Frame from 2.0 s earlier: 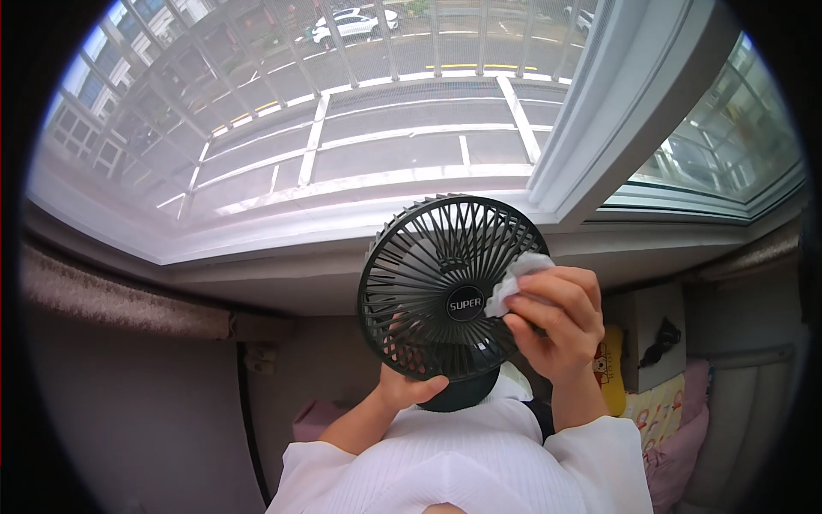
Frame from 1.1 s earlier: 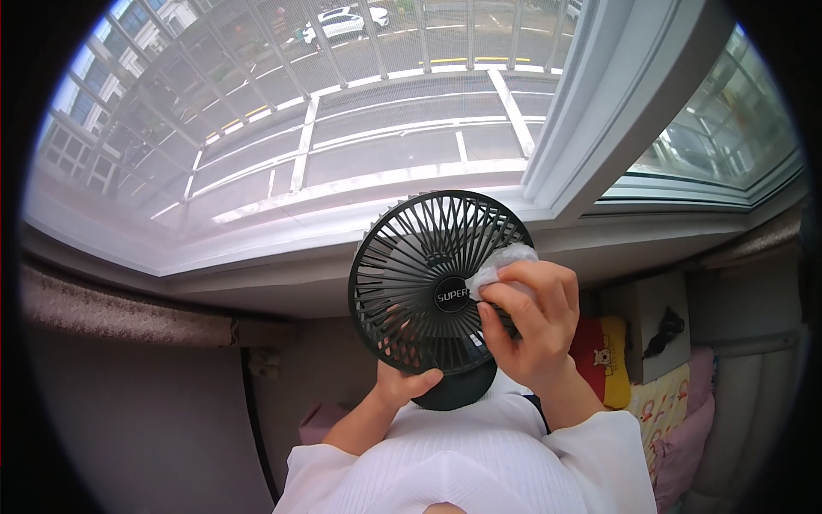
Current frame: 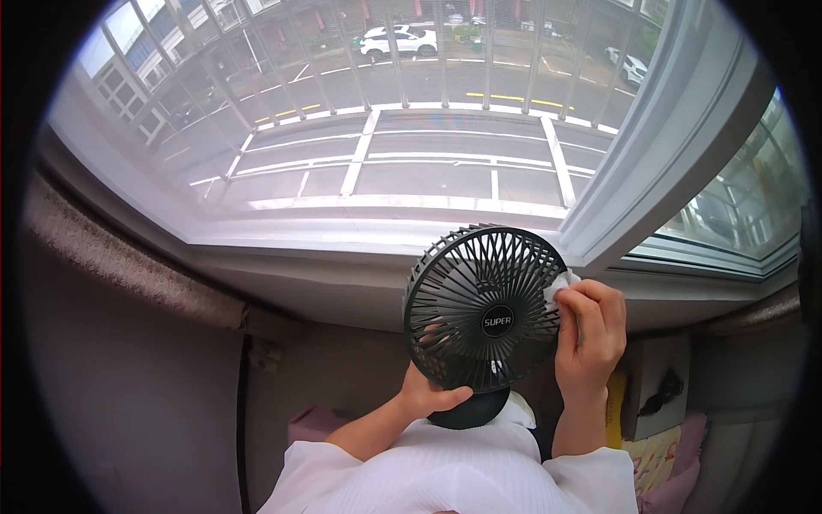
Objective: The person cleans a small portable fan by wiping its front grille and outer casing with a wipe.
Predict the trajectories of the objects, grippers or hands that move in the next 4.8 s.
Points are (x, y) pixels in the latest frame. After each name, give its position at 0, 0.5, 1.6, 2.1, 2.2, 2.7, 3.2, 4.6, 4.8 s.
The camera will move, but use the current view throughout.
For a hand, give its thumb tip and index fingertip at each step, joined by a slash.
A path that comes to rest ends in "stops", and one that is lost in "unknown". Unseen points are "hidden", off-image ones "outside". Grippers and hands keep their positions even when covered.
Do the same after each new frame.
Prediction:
crumpled white wipe: (559, 288) (533, 302) (527, 309) (536, 298) (535, 296) (574, 293) (564, 297) (521, 303) (554, 284)
right hand: (558, 302)/(560, 294) (533, 312)/(552, 298) (536, 314)/(548, 312) (539, 309)/(552, 306) (539, 305)/(552, 301) (571, 301)/(585, 296) (561, 308)/(573, 306) (530, 322)/(532, 309) (553, 302)/(558, 290)

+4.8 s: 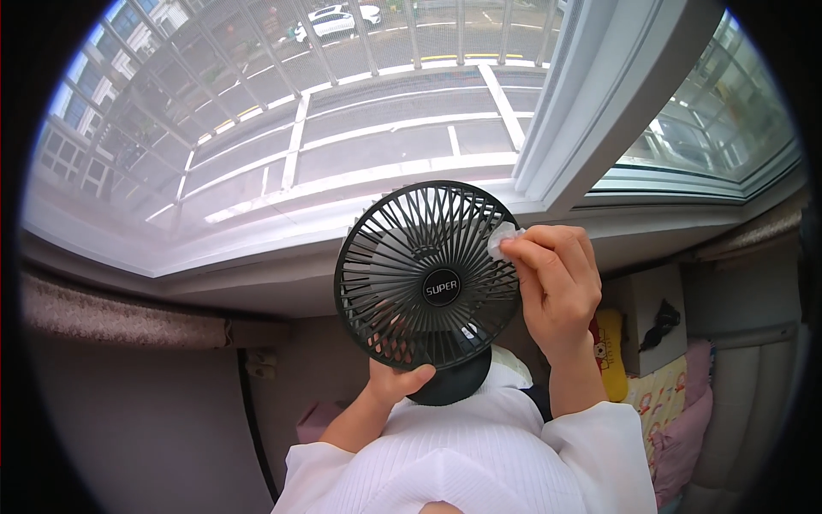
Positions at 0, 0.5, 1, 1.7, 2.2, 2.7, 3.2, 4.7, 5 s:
dark green portable fan: (435, 285) (429, 285) (415, 274) (435, 275) (438, 273) (441, 274) (452, 277) (474, 273) (478, 277)
crumpled white wipe: (503, 240) (528, 229) (473, 304) (463, 298) (462, 296) (469, 299) (467, 315) (519, 320) (507, 311)
left hand: (428, 371)/(394, 298) (420, 368)/(392, 294) (415, 356)/(384, 287) (430, 357)/(403, 293) (435, 357)/(406, 294) (439, 357)/(408, 294) (451, 358)/(411, 292) (500, 355)/(442, 299) (500, 361)/(442, 307)
right hand: (508, 260)/(508, 246) (531, 241)/(533, 233) (476, 315)/(475, 304) (464, 310)/(467, 301) (469, 306)/(471, 305) (472, 311)/(474, 307) (482, 325)/(481, 315) (525, 315)/(519, 316) (509, 309)/(504, 302)

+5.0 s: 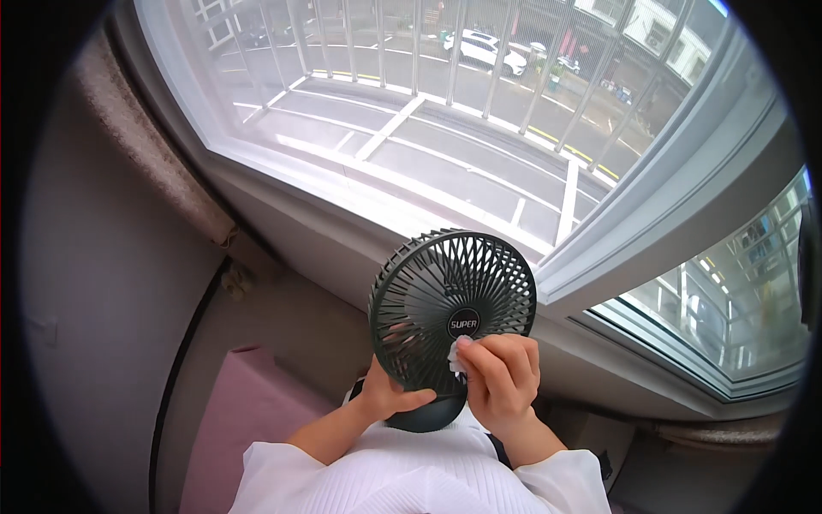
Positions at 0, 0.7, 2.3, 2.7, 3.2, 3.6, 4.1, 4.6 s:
dark green portable fan: (456, 320) (370, 329) (379, 389) (386, 389) (399, 401) (422, 414) (396, 399) (424, 390)
crumpled white wipe: (460, 355) (350, 367) (370, 438) (406, 467) (413, 472) (424, 486) (406, 471) (430, 462)
left hand: (429, 398)/(413, 325) (341, 413)/(343, 342) (374, 460)/(361, 405) (386, 461)/(375, 415) (392, 472)/(387, 424) (403, 487)/(404, 433) (382, 466)/(388, 427) (404, 465)/(403, 407)
right hand: (463, 357)/(462, 345) (361, 369)/(351, 364) (385, 445)/(374, 443) (418, 468)/(413, 470) (423, 475)/(420, 476) (431, 488)/(431, 489) (414, 473)/(414, 477) (436, 464)/(435, 467)

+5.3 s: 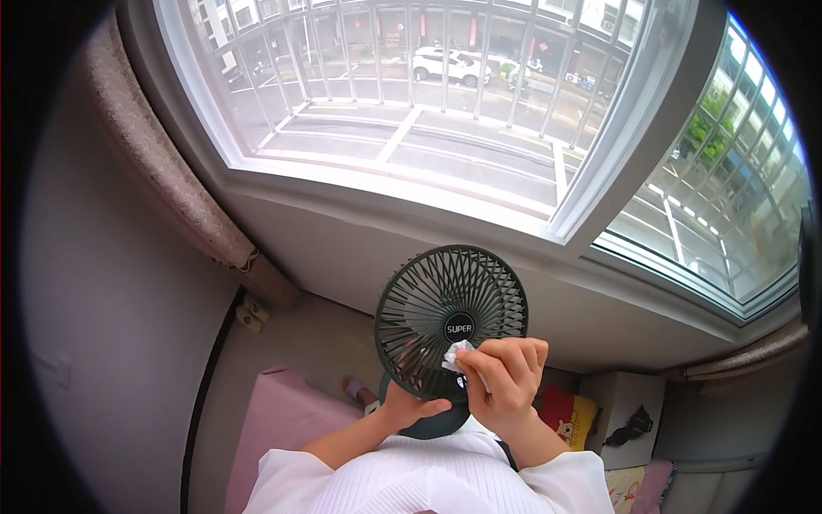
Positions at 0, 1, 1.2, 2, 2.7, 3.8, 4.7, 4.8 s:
dark green portable fan: (453, 328) (447, 350) (437, 342) (442, 336) (449, 344) (444, 350) (421, 345) (433, 348)
crumpled white wipe: (457, 355) (454, 385) (455, 390) (461, 387) (452, 369) (452, 386) (432, 395) (432, 386)
left hand: (445, 402)/(436, 353) (441, 423)/(434, 376) (430, 409)/(426, 368) (438, 405)/(431, 362) (437, 412)/(433, 371) (438, 422)/(426, 373) (414, 413)/(416, 376) (427, 420)/(422, 381)
right hand: (465, 360)/(466, 356) (460, 391)/(461, 391) (461, 395)/(462, 390) (466, 393)/(467, 392) (462, 380)/(457, 369) (461, 402)/(457, 388) (438, 415)/(428, 401) (443, 404)/(433, 385)

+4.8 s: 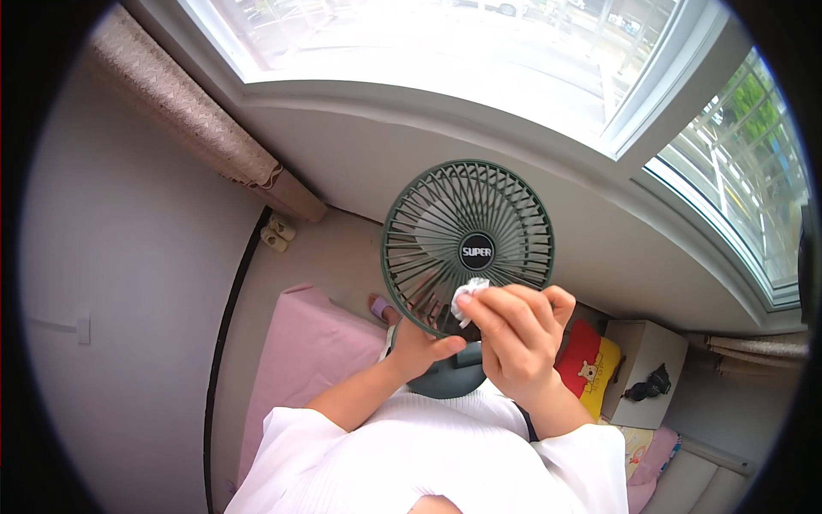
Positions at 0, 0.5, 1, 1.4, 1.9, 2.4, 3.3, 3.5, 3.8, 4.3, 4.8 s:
dark green portable fan: (470, 256) (472, 258) (464, 255) (479, 261) (473, 255) (475, 253) (477, 258) (488, 269) (490, 271) (499, 280) (486, 275)
crumpled white wipe: (469, 297) (514, 298) (521, 307) (473, 287) (457, 315) (458, 309) (458, 314) (470, 317) (475, 307) (490, 312) (463, 327)
left hand: (457, 341)/(454, 295) (457, 340)/(458, 293) (456, 333)/(455, 291) (466, 351)/(460, 288) (468, 344)/(459, 301) (472, 343)/(457, 298) (478, 345)/(464, 299) (482, 355)/(470, 305) (489, 361)/(475, 302) (496, 368)/(483, 305) (480, 362)/(463, 316)
right hand: (479, 322)/(471, 295) (520, 319)/(516, 300) (528, 327)/(521, 311) (476, 332)/(464, 303) (473, 343)/(459, 320) (475, 333)/(472, 307) (482, 332)/(476, 309) (484, 332)/(483, 321) (491, 322)/(490, 312) (496, 329)/(498, 316) (474, 355)/(473, 335)

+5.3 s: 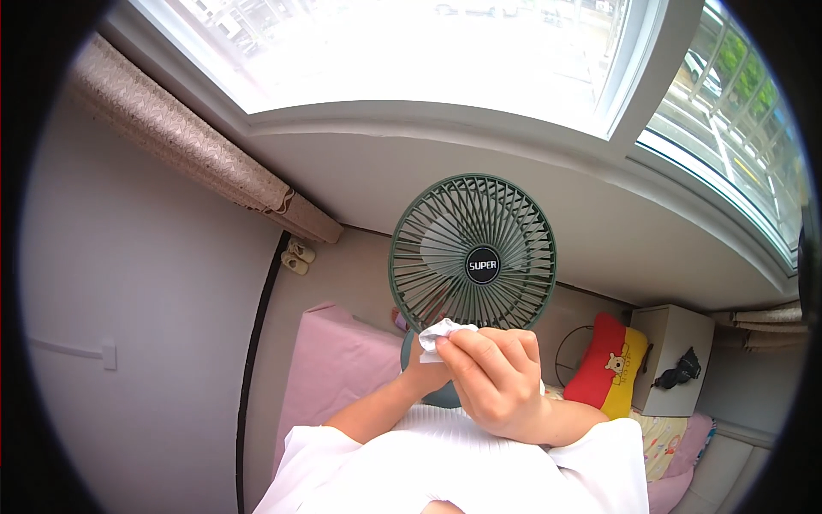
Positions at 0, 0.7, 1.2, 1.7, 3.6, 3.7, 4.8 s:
dark green portable fan: (475, 266) (496, 277) (493, 269) (454, 262) (437, 239) (436, 239) (452, 247)
crumpled white wipe: (441, 338) (470, 297) (439, 327) (476, 299) (447, 275) (445, 274) (456, 287)
left hand: (476, 354)/(467, 330) (501, 373)/(479, 306) (495, 369)/(488, 328) (464, 353)/(445, 296) (388, 260)/(447, 250) (391, 260)/(447, 248) (427, 266)/(467, 275)
right hand: (453, 360)/(446, 346) (484, 328)/(481, 298) (458, 364)/(449, 333) (483, 332)/(476, 306) (456, 290)/(447, 280) (456, 288)/(450, 279) (461, 297)/(455, 289)

